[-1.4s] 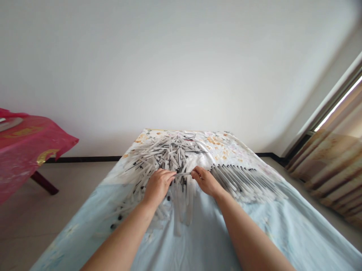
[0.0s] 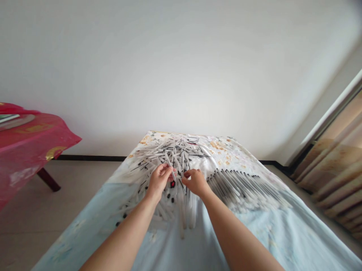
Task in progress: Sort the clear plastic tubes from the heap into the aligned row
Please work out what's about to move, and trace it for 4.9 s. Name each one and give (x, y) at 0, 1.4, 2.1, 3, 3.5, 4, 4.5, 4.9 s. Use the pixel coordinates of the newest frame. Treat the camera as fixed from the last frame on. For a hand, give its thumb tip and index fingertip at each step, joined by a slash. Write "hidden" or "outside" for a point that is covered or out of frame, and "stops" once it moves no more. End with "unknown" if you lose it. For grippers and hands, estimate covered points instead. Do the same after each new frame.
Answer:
clear plastic pen tube: (169, 164) (177, 172) (179, 172) (239, 183) hidden hidden hidden hidden
left hand: (174, 167)/(172, 167) (178, 171)/(175, 173) (180, 171)/(179, 171) (177, 168)/(175, 165) (176, 183)/(185, 178) (181, 185)/(178, 189) (179, 171)/(180, 171) (169, 169)/(171, 164)
right hand: (184, 179)/(184, 180) (188, 181)/(185, 178) (190, 180)/(187, 188) (244, 185)/(245, 184) (195, 179)/(193, 176) (184, 183)/(189, 182) (181, 179)/(180, 180) (181, 165)/(182, 164)

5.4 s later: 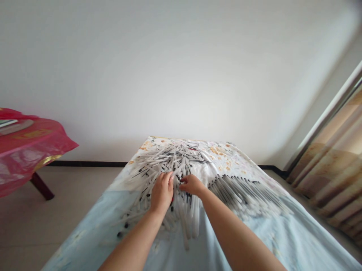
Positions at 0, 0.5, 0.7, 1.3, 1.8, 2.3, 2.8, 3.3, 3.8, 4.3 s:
clear plastic pen tube: (174, 171) (184, 174) (187, 176) (187, 178) (186, 177) (182, 175) (182, 175) (183, 177) (189, 179) (189, 179)
thin black pen refill: (182, 179) (206, 167) (213, 167) (196, 173) hidden hidden hidden hidden hidden hidden
left hand: (172, 178)/(174, 172) (179, 181)/(181, 176) (182, 183)/(184, 177) (183, 183)/(186, 178) (183, 183)/(185, 177) (179, 180)/(181, 175) (179, 180)/(181, 175) (181, 182)/(183, 177) (182, 184)/(186, 180) (182, 184)/(186, 180)
right hand: (181, 187)/(180, 184) (203, 172)/(202, 174) (211, 168)/(209, 167) (212, 167)/(208, 161) (207, 170)/(200, 167) (187, 194)/(185, 189) (188, 194)/(185, 189) (191, 194)/(189, 193) (202, 177)/(200, 173) (200, 177)/(199, 174)

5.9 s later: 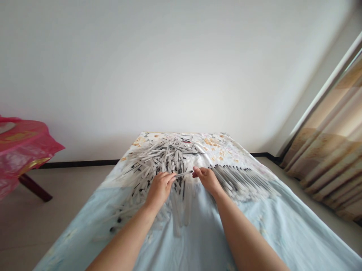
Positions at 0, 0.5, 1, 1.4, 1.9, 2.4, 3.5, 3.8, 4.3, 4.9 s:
clear plastic pen tube: (182, 174) (181, 174) (168, 166) (167, 166) (166, 165) (164, 165) (165, 168) (168, 169) (170, 169) (171, 168)
left hand: (175, 178)/(178, 175) (174, 178)/(177, 174) (166, 171)/(166, 167) (166, 170)/(166, 167) (167, 170)/(166, 169) (166, 169)/(166, 168) (168, 169)/(168, 169) (171, 171)/(171, 171) (172, 171)/(173, 169) (174, 171)/(175, 170)
right hand: (194, 169)/(192, 176) (194, 171)/(192, 174) (181, 183)/(177, 180) (169, 199)/(164, 197) (178, 185)/(175, 183) (165, 188)/(166, 182) (178, 185)/(175, 184) (179, 183)/(176, 181) (181, 181)/(179, 186) (183, 179)/(182, 185)

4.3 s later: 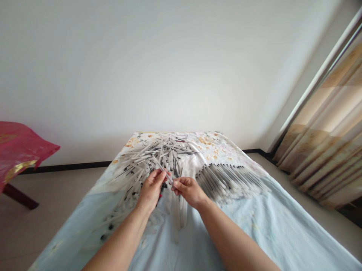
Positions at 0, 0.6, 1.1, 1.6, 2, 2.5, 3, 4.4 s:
clear plastic pen tube: (163, 171) (164, 170) (204, 163) (208, 176) hidden hidden hidden hidden
clear plastic pen tube: hidden hidden hidden hidden (162, 170) (167, 170) (169, 171) (169, 173)
thin black pen refill: hidden hidden hidden hidden hidden hidden (188, 170) (180, 174)
left hand: (166, 173)/(167, 171) (167, 174)/(169, 172) (170, 175)/(170, 170) (173, 190)/(169, 192) (164, 179)/(164, 178) (165, 179)/(167, 175) stops
right hand: (175, 183)/(173, 188) (177, 182)/(176, 187) (210, 172)/(209, 172) (206, 173)/(206, 169) (180, 175)/(180, 173) (181, 182)/(180, 181) (187, 169)/(188, 173) (178, 173)/(178, 172)

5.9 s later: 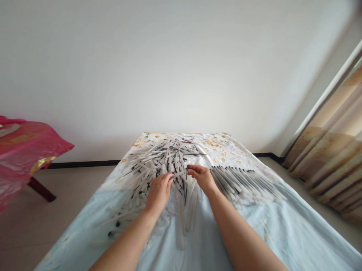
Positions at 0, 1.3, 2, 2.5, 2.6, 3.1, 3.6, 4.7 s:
clear plastic pen tube: (178, 174) (178, 175) (179, 176) (179, 176) (180, 176) (168, 166) (168, 167) (162, 165)
left hand: (172, 181)/(175, 176) (173, 180)/(176, 176) (174, 181)/(176, 177) (173, 181)/(176, 177) (174, 181)/(176, 177) (168, 175)/(169, 171) (169, 175)/(168, 172) (166, 173)/(164, 170)
right hand: (188, 170)/(187, 167) (190, 173)/(188, 169) (191, 170)/(189, 174) (190, 174)/(188, 173) (190, 173)/(189, 176) (190, 172)/(189, 172) (184, 187)/(184, 182) (181, 184)/(179, 182)

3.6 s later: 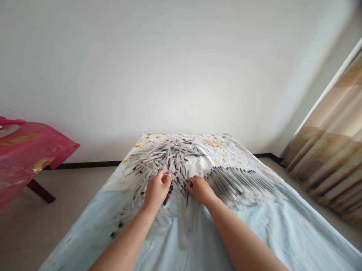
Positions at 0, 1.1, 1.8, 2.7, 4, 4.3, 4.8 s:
clear plastic pen tube: (170, 168) (164, 166) (162, 170) (167, 174) (250, 178) hidden hidden
left hand: (171, 176)/(170, 173) (168, 173)/(166, 170) (164, 170)/(161, 169) (171, 173)/(169, 172) (194, 195)/(195, 196) (194, 202)/(193, 202) (189, 202)/(188, 206)
right hand: (186, 187)/(185, 183) (183, 185)/(181, 183) (182, 180)/(180, 178) (182, 181)/(180, 180) (248, 176)/(244, 177) (246, 178)/(246, 181) (198, 185)/(199, 183)

